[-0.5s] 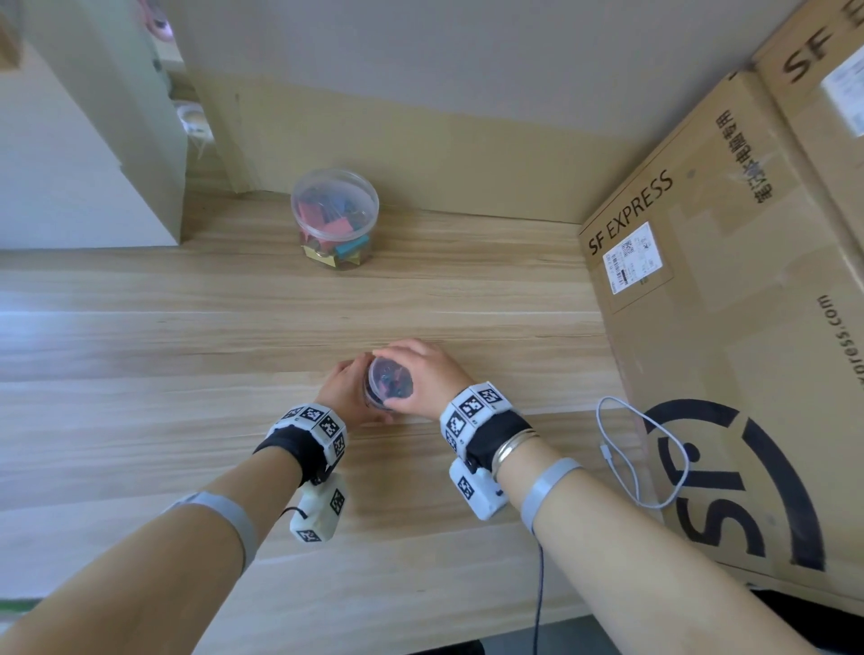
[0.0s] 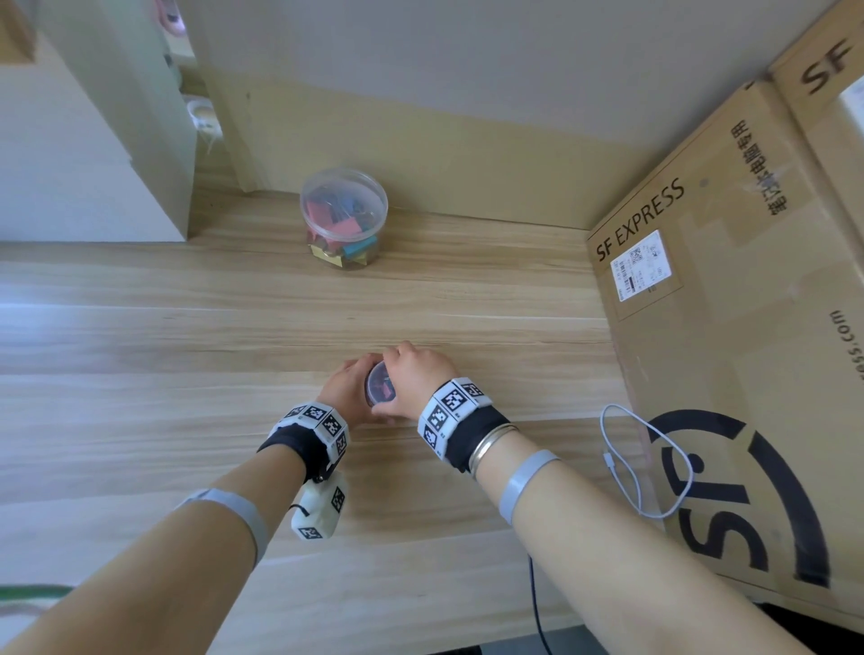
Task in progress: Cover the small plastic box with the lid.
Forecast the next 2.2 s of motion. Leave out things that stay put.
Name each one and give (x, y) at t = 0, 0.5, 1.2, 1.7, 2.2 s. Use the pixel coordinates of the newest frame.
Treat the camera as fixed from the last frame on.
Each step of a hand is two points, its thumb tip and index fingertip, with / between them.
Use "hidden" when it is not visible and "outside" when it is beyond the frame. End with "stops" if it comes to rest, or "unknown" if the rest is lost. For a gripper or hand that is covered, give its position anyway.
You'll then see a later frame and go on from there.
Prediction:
small clear plastic box: (382, 386) (385, 396) (395, 362) (423, 252) (424, 244)
small round clear lid: (382, 381) (386, 394) (396, 356) (423, 246) (424, 238)
left hand: (398, 422)/(382, 360) (397, 419)/(379, 364) (397, 395)/(382, 336) (423, 274)/(403, 236) (408, 251)/(399, 214)
right hand: (377, 406)/(390, 359) (395, 409)/(369, 374) (399, 364)/(410, 331) (426, 247)/(440, 235) (438, 241)/(452, 230)

